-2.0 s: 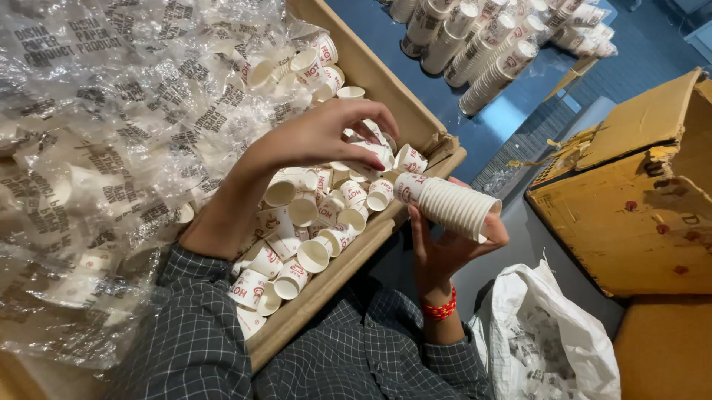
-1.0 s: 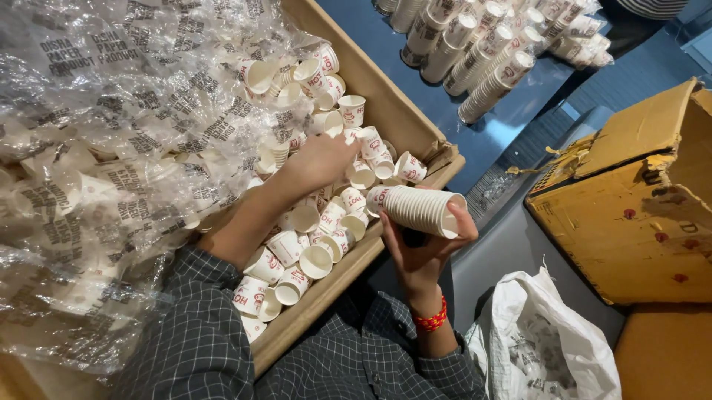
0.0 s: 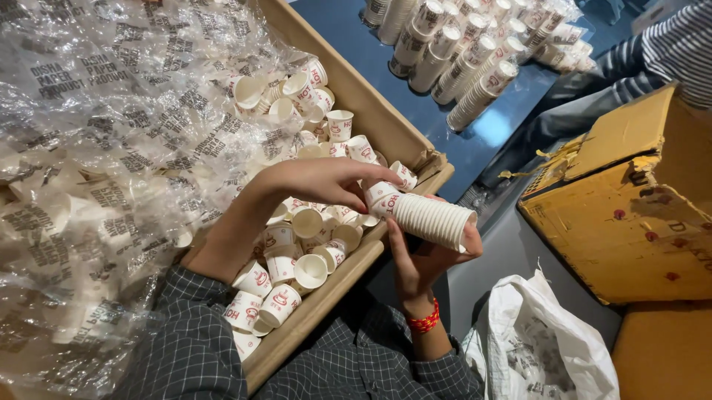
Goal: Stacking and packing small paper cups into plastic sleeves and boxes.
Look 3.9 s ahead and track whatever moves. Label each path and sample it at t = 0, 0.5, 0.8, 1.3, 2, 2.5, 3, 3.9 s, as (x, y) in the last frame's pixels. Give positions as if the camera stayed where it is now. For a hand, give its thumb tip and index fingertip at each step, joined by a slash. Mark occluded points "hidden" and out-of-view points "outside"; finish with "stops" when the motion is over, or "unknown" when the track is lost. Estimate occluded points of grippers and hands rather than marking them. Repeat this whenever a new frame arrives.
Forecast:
stack of nested paper cups: (428, 219) (400, 211) (402, 211) (403, 213) (408, 216) (444, 218) (452, 212) (462, 207)
small white paper cup with red print: (380, 198) (360, 207) (362, 206) (361, 208) (367, 205) hidden hidden hidden
small white paper cup with red print: hidden hidden (337, 154) (337, 154) (361, 173) (386, 192) (410, 192) (419, 187)
left hand: (366, 214)/(403, 183) (345, 215)/(372, 185) (337, 206)/(342, 177) (330, 187)/(335, 178) (353, 198)/(345, 158) (382, 205)/(380, 162) (395, 208)/(435, 158) (358, 183)/(379, 160)
right hand: (390, 221)/(460, 220) (371, 229)/(439, 210) (374, 226)/(441, 208) (374, 225)/(438, 208) (377, 228)/(448, 216) (410, 227)/(485, 225) (415, 216)/(504, 217) (427, 210)/(512, 212)

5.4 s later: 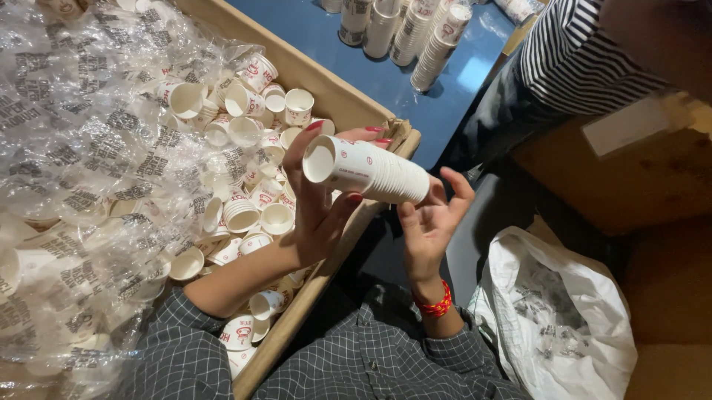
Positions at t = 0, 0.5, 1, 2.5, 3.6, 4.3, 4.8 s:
stack of nested paper cups: (369, 171) (395, 193) (416, 176) (441, 115) stops
small white paper cup with red print: (332, 161) (413, 188) (439, 163) (456, 97) hidden hidden hidden
small white paper cup with red print: hidden hidden hidden (350, 118) (453, 94) stops
left hand: (356, 194)/(320, 130) (382, 204)/(396, 161) (328, 198)/(337, 177) (329, 116)/(342, 96) (406, 216)/(417, 200) (405, 222)/(414, 210) (405, 219)/(413, 210)
right hand: (404, 204)/(442, 171) (366, 213)/(386, 189) (376, 202)/(403, 176) (498, 173)/(536, 138) (430, 113)/(481, 71) (526, 309)/(543, 302) (549, 283)/(554, 290)

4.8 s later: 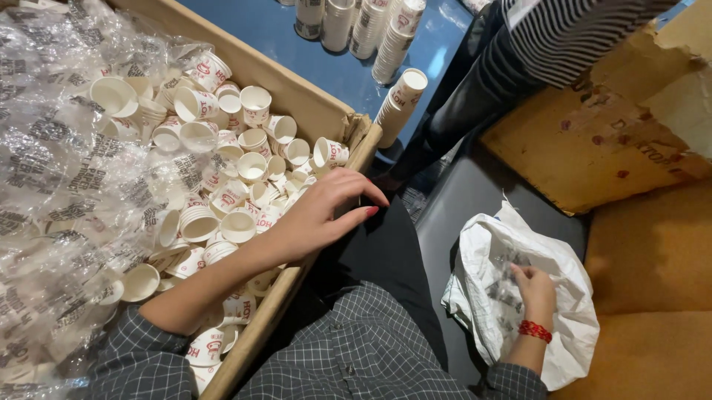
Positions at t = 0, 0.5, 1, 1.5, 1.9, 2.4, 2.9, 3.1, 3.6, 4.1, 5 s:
stack of nested paper cups: (398, 107) (398, 107) (398, 107) (398, 107) (398, 107) (398, 107) (398, 107) (398, 107) (398, 107) (398, 107) (414, 115)
clear printed plastic sleeve: hidden hidden (535, 257) (474, 176) (409, 242) (509, 90) (456, 38) (466, 42) (436, 54) (405, 71) (427, 106)
left hand: (370, 214)/(378, 205) (371, 217)/(379, 209) (375, 223)/(384, 207) (434, 219)/(442, 162) (429, 173)/(423, 178) (428, 60)/(426, 73) (400, 50)/(396, 59) (405, 44)/(398, 56) (377, 91)/(375, 88) (372, 102)/(370, 100) (372, 117)/(374, 112)
right hand: (519, 263)/(525, 269) (504, 279)/(507, 282) (548, 252)/(551, 250) (493, 187)/(505, 184) (468, 176)/(457, 135) (456, 84)/(449, 90) (432, 71)/(429, 91) (443, 75)/(439, 94) (412, 109)/(410, 119) (408, 116)/(401, 133) (406, 147)/(403, 136)

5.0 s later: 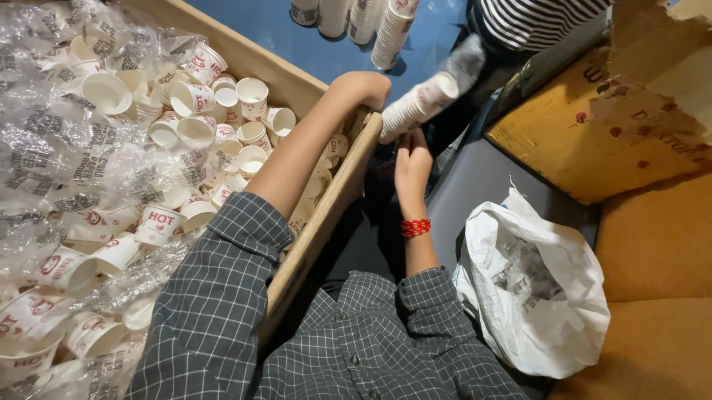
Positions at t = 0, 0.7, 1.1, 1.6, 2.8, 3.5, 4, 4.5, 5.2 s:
stack of nested paper cups: (416, 108) (425, 173) (395, 267) (403, 290) (398, 246) (418, 245) (404, 253) (380, 237) (409, 205)
clear printed plastic sleeve: (428, 98) (430, 175) (432, 242) (416, 282) (413, 235) (403, 240) (391, 246) (388, 226) (421, 195)
left hand: (372, 109)/(374, 103) (455, 118)/(446, 102) (454, 152)/(454, 130) (431, 168)/(442, 154) (433, 128)/(422, 134) (436, 128)/(420, 140) (441, 135)/(425, 146) (433, 128)/(423, 138) (442, 213)/(455, 159)
right hand: (407, 140)/(404, 129) (486, 132)/(477, 135) (505, 207)/(492, 174) (482, 249)/(446, 225) (463, 162)/(458, 163) (437, 159)/(425, 161) (444, 207)/(417, 178) (426, 177)/(427, 164) (500, 161)/(505, 162)

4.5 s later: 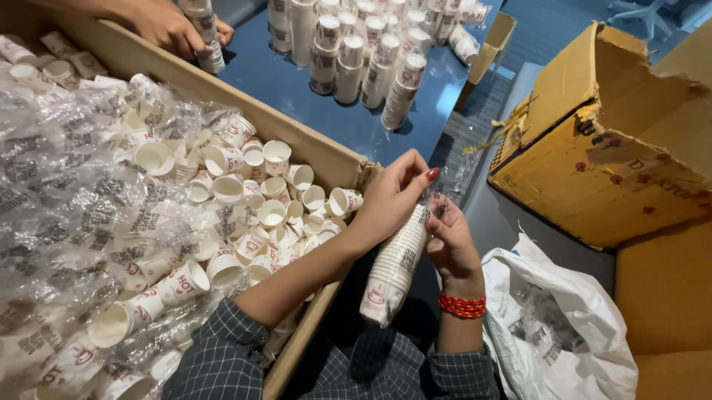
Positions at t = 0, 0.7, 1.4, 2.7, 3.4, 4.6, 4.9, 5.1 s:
stack of nested paper cups: (395, 264) (421, 236) (421, 240) (472, 232) (430, 124) (439, 33) stops
clear printed plastic sleeve: (397, 261) (425, 234) (421, 240) (472, 232) (430, 124) (439, 33) stops
left hand: (435, 174)/(426, 182) (447, 248)/(456, 199) (453, 242)/(446, 202) (438, 173)/(440, 191) (411, 296)/(413, 283) (395, 294)/(403, 287) (408, 300)/(407, 281) (410, 296)/(404, 276)
right hand: (431, 216)/(431, 204) (497, 201)/(501, 202) (467, 205)/(456, 216) (417, 211)/(452, 180) (405, 149)/(426, 140) (422, 75)/(438, 63) (420, 86)/(439, 74) (418, 100)/(434, 87)

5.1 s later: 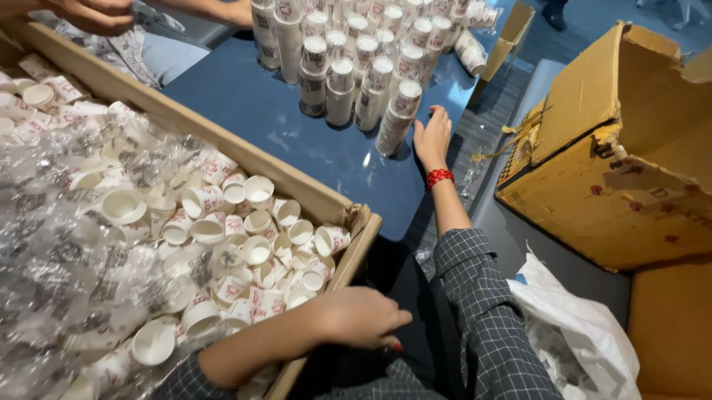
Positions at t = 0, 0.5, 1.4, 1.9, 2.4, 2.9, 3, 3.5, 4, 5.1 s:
small white paper cup with red print: hidden hidden hidden hidden hidden hidden hidden (286, 224) (301, 225) hidden
left hand: (396, 352)/(392, 326) (401, 334)/(403, 311) (402, 337)/(401, 311) (404, 324)/(406, 304) (324, 186)/(324, 174) (248, 201)/(234, 184) (256, 227)/(258, 206) (305, 261)/(316, 228) (294, 243)/(295, 210) (276, 182)/(257, 168)
right hand: (417, 121)/(434, 107) (378, 153)/(427, 131) (379, 132)/(411, 123) (380, 182)/(402, 160) (387, 202)/(394, 179) (388, 205)/(397, 186) (389, 207)/(399, 187) (391, 210)/(403, 190) (391, 210)/(402, 189) (397, 219)/(401, 194)

